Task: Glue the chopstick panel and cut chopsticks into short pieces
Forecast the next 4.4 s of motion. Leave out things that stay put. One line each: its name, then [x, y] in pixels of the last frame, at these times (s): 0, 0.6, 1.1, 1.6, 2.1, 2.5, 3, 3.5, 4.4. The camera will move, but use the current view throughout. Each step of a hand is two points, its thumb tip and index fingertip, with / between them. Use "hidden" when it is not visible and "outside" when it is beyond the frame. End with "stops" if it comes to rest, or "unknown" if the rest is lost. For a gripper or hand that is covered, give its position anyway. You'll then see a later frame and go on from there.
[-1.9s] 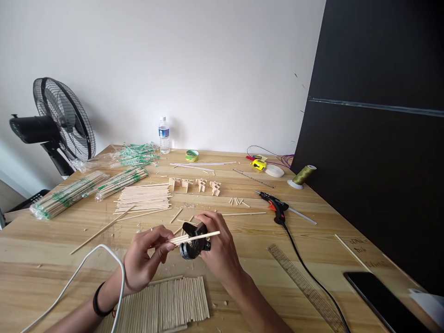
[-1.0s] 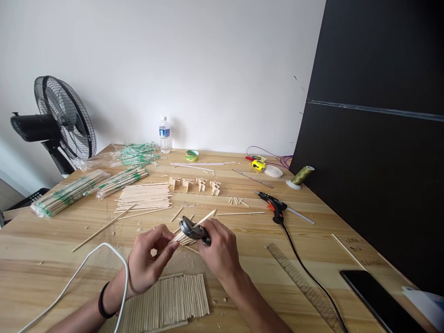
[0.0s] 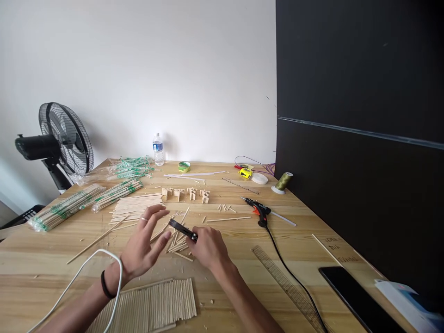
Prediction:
grey and black cutting shears: [184, 230] [198, 226] [197, 226] [192, 222] [203, 215] [204, 215] [199, 225] [225, 219] [224, 218]
chopstick measuring guide: hidden hidden hidden hidden [130, 252] [130, 252] [135, 247] [139, 242] [155, 251]
long wooden chopstick: hidden hidden hidden hidden hidden hidden [172, 231] [191, 219] [193, 225]
left hand: [167, 232]/[171, 216] [200, 234]/[202, 219] [200, 234]/[201, 224] [180, 216]/[183, 212] [146, 215]/[146, 218] [148, 210]/[149, 214] [179, 233]/[181, 235] [151, 233]/[149, 242] [164, 242]/[164, 242]
right hand: [189, 237]/[191, 239] [197, 231]/[197, 231] [197, 232]/[197, 232] [198, 230]/[200, 231] [205, 221]/[205, 228] [204, 221]/[203, 229] [184, 231]/[179, 233] [212, 210]/[208, 216] [208, 215]/[210, 216]

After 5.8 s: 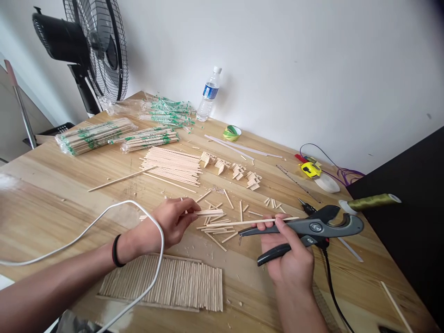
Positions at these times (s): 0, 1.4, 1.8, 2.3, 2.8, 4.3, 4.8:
grey and black cutting shears: [309, 230] [305, 232] [308, 234] [306, 233] [306, 233] [288, 239] [280, 252]
chopstick measuring guide: [182, 215] [186, 220] [186, 220] [186, 221] [186, 221] [189, 225] [192, 230]
long wooden chopstick: [248, 222] [246, 220] [247, 221] [246, 220] [247, 221] [257, 225] [275, 234]
left hand: [196, 215]/[199, 218] [195, 223]/[201, 224] [194, 223]/[199, 225] [198, 225]/[197, 229] [198, 222]/[195, 229] [202, 229]/[199, 235] [204, 239]/[204, 242]
right hand: [276, 218]/[278, 217] [269, 216]/[271, 215] [270, 217]/[272, 216] [270, 216]/[271, 214] [270, 216]/[271, 215] [252, 231]/[247, 222] [238, 235]/[235, 231]

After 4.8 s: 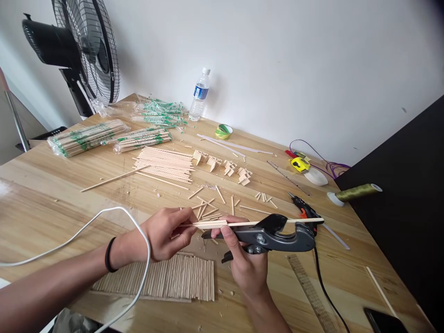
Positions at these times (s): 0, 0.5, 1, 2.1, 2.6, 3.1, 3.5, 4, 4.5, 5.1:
grey and black cutting shears: [262, 239] [266, 246] [262, 246] [237, 238] [229, 245] [231, 243] [228, 231] [257, 216] [236, 209] [238, 212]
chopstick measuring guide: [185, 226] [184, 226] [181, 223] [179, 226] [180, 234] [181, 235] [177, 235] [172, 215] [161, 221] [161, 221]
long wooden chopstick: [258, 223] [262, 229] [254, 228] [260, 238] [270, 250] [268, 247] [260, 226] [269, 205] [241, 197] [238, 185]
left hand: [193, 231]/[194, 235] [197, 232]/[196, 236] [195, 227]/[191, 235] [195, 232]/[188, 241] [196, 240]/[188, 249] [198, 242]/[193, 250] [197, 237]/[187, 248] [190, 213]/[183, 223] [195, 215]/[201, 200] [245, 227]/[247, 210]
right hand: [224, 226]/[222, 222] [222, 232]/[220, 226] [222, 229]/[219, 225] [232, 219]/[228, 206] [224, 221]/[221, 212] [221, 222]/[219, 226] [219, 217]/[220, 228] [240, 211]/[241, 225] [229, 210]/[231, 222] [231, 215]/[226, 213]

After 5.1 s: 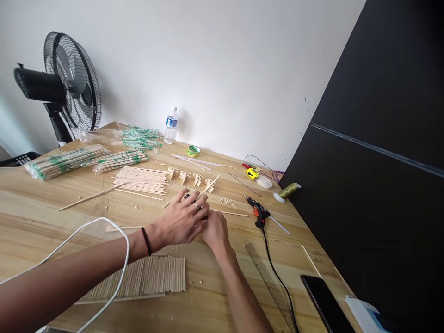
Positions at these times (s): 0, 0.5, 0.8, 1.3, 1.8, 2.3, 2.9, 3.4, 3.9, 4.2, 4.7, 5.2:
grey and black cutting shears: [205, 216] hidden hidden hidden [204, 212] [215, 209] [226, 210] [221, 211] [220, 213] [220, 216] [218, 217] [214, 216]
chopstick measuring guide: [139, 228] [139, 228] [139, 228] [139, 228] [139, 228] [139, 228] [140, 224] [141, 220] [146, 214] stops
long wooden chopstick: [203, 193] [210, 190] [209, 191] [208, 191] [203, 180] [186, 215] [191, 208] [178, 213] [180, 213] stops
left hand: [205, 222]/[207, 209] [209, 218]/[207, 210] [208, 217]/[208, 208] [207, 217]/[213, 206] [203, 209]/[207, 197] [167, 228]/[181, 233] [158, 221]/[161, 217] [158, 219]/[156, 219] [156, 215]/[159, 217] [154, 216]/[160, 216] [156, 215]/[159, 220] [157, 216]/[158, 221]
right hand: [200, 218]/[196, 218] [204, 217]/[200, 217] [204, 217]/[200, 217] [204, 215]/[202, 213] [202, 212]/[202, 215] [200, 208]/[197, 206] [209, 205]/[207, 210] [203, 207]/[201, 212] [201, 210]/[198, 212] [199, 211]/[198, 213] [198, 213]/[198, 215] [194, 215]/[197, 218]

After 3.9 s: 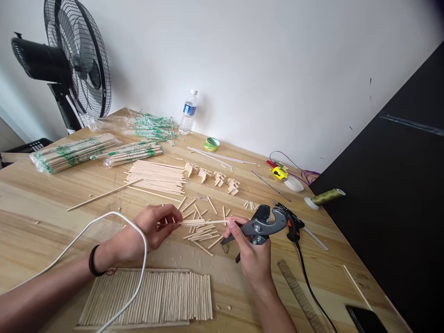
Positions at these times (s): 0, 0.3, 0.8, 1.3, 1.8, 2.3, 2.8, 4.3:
grey and black cutting shears: [257, 228] [257, 232] [253, 233] [249, 231] [244, 233] [253, 235] [250, 235] [250, 238]
long wooden chopstick: [205, 223] [204, 223] [203, 224] [206, 227] [205, 227] [208, 224] [214, 230] [215, 231]
right hand: [231, 221]/[226, 222] [229, 223]/[226, 223] [227, 225]/[226, 225] [222, 226]/[225, 229] [220, 228]/[223, 231] [232, 224]/[230, 227] [231, 225]/[228, 222] [233, 226]/[232, 218]

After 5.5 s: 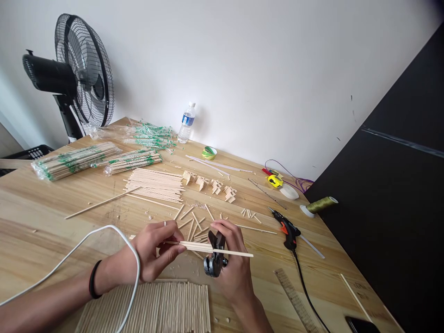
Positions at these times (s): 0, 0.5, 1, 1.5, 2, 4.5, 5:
grey and black cutting shears: [216, 255] [218, 257] [217, 242] [218, 225] [202, 224] hidden hidden
chopstick measuring guide: [171, 242] [171, 247] [168, 250] [147, 239] [141, 240] stops
long wooden chopstick: [219, 251] [222, 256] [214, 237] [214, 222] hidden hidden hidden
left hand: [183, 246]/[179, 252] [183, 251]/[180, 255] [185, 248]/[179, 255] [173, 233]/[168, 235] [216, 236]/[220, 218] unknown
right hand: [214, 246]/[210, 226] [212, 241]/[210, 245] [213, 239]/[214, 246] [209, 225]/[214, 238] [199, 226]/[202, 235] unknown

